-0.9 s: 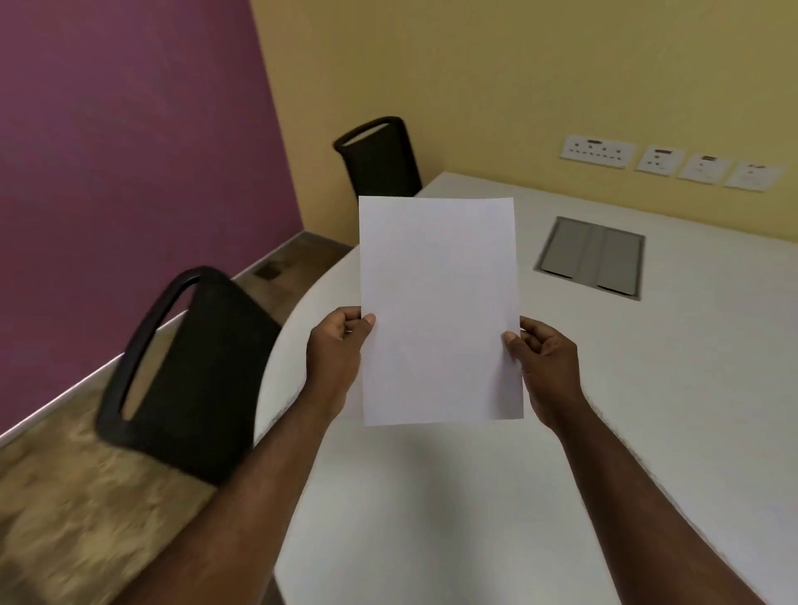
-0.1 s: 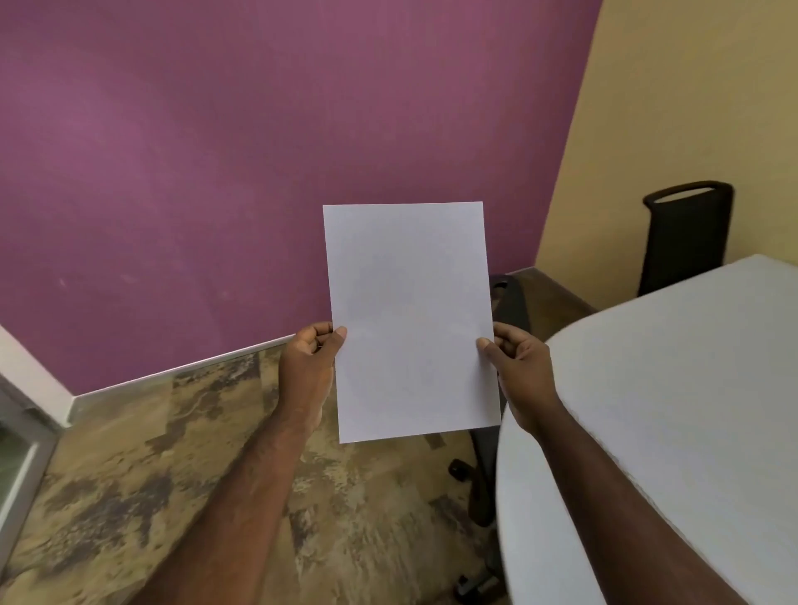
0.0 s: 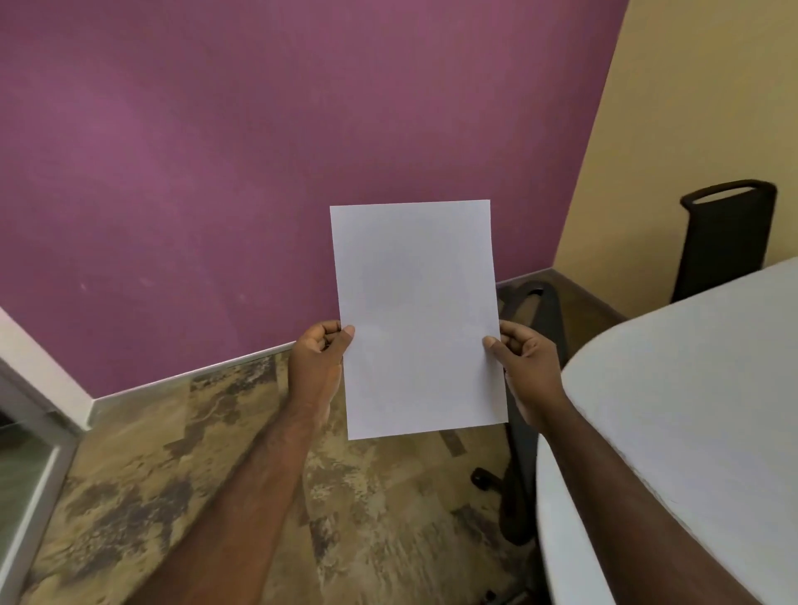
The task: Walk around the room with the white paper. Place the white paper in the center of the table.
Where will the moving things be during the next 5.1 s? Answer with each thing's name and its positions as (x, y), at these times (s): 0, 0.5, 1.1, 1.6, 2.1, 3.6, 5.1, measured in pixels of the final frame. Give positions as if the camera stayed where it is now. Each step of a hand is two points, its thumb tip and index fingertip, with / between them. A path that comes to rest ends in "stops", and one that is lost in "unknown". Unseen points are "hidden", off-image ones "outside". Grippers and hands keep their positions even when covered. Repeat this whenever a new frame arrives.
white sheet of paper: (419, 317) (359, 267) (392, 203) (457, 173) (545, 162) outside outside
left hand: (350, 330)/(347, 327) (308, 266)/(309, 267) (360, 197)/(360, 199) (432, 166)/(432, 167) (523, 152)/(524, 152) outside outside
right hand: (486, 338)/(484, 323) (405, 277)/(403, 265) (424, 213)/(423, 207) (479, 185)/(478, 180) (565, 170)/(561, 178) outside/(792, 178) (795, 329)/outside

